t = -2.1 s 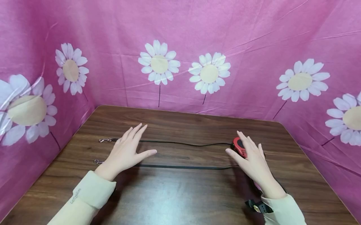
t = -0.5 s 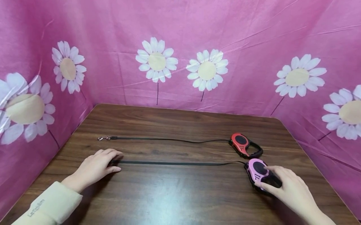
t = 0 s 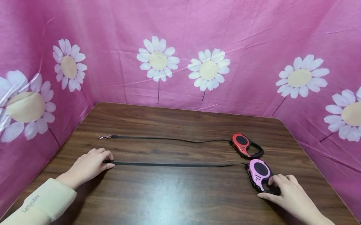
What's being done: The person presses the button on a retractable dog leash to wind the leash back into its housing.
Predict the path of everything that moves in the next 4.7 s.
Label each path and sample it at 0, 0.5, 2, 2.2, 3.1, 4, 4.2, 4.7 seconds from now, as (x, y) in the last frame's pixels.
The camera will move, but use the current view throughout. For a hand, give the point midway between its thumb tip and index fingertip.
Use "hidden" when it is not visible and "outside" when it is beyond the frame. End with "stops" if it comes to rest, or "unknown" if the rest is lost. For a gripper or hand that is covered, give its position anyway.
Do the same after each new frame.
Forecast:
pink retractable dog leash: (261, 173) (260, 173) (266, 167) (269, 160) (269, 159) (270, 157) (267, 157) (263, 157)
left hand: (115, 166) (110, 168) (112, 157) (110, 154) (111, 151) (109, 150) (108, 148) (112, 147)
right hand: (270, 195) (269, 196) (276, 187) (276, 184) (277, 181) (279, 179) (278, 180) (273, 178)

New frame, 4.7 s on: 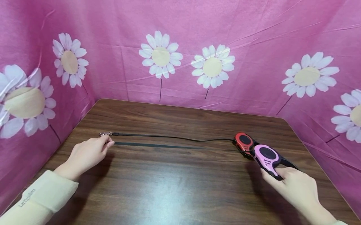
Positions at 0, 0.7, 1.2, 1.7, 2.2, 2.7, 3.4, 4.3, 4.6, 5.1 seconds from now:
pink retractable dog leash: (269, 159) (262, 158) (259, 157) (255, 157) (252, 157) (247, 155) (245, 155) (241, 155) (238, 155) (237, 155)
left hand: (113, 145) (120, 144) (126, 143) (132, 144) (134, 143) (136, 143) (139, 142) (142, 146) (145, 146) (149, 146)
right hand: (278, 180) (272, 179) (269, 179) (265, 178) (262, 176) (258, 176) (256, 175) (252, 174) (250, 174) (248, 175)

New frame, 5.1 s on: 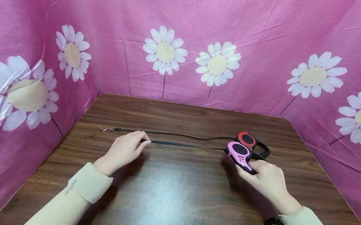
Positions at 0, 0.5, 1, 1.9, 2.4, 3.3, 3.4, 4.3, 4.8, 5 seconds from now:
pink retractable dog leash: (241, 154) (239, 154) (237, 153) (234, 154) (229, 155) (223, 154) (223, 154) (219, 153) (214, 152) (213, 152)
left hand: (152, 143) (155, 145) (157, 145) (163, 147) (166, 148) (170, 148) (171, 148) (176, 152) (182, 153) (185, 152)
right hand: (252, 175) (250, 174) (249, 174) (245, 176) (241, 176) (235, 175) (235, 175) (230, 173) (227, 172) (226, 172)

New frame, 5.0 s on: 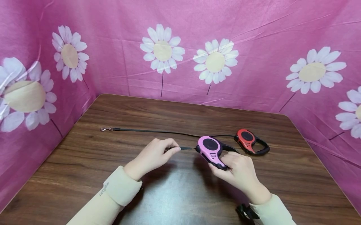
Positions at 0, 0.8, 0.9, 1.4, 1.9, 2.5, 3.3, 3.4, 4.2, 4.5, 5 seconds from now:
pink retractable dog leash: (211, 150) (209, 147) (208, 148) (205, 149) (204, 149) (206, 149) (207, 153) (207, 155) (207, 155) (205, 157) (204, 161)
left hand: (183, 151) (187, 148) (187, 148) (188, 149) (191, 151) (190, 150) (185, 156) (184, 157) (182, 158) (181, 162) (179, 165)
right hand: (224, 169) (220, 166) (219, 167) (216, 168) (216, 168) (219, 168) (219, 173) (220, 174) (220, 174) (218, 176) (217, 183)

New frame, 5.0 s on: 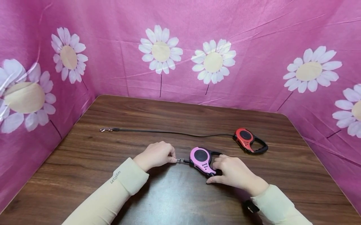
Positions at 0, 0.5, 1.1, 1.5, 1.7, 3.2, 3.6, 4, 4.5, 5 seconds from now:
left hand: (178, 164) (175, 163) (162, 146) (149, 132) (141, 128) (115, 135) (119, 133) (123, 132) (123, 135) (124, 140)
right hand: (216, 181) (215, 176) (236, 153) (253, 149) (254, 152) (250, 156) (250, 156) (251, 153) (255, 153) (252, 153)

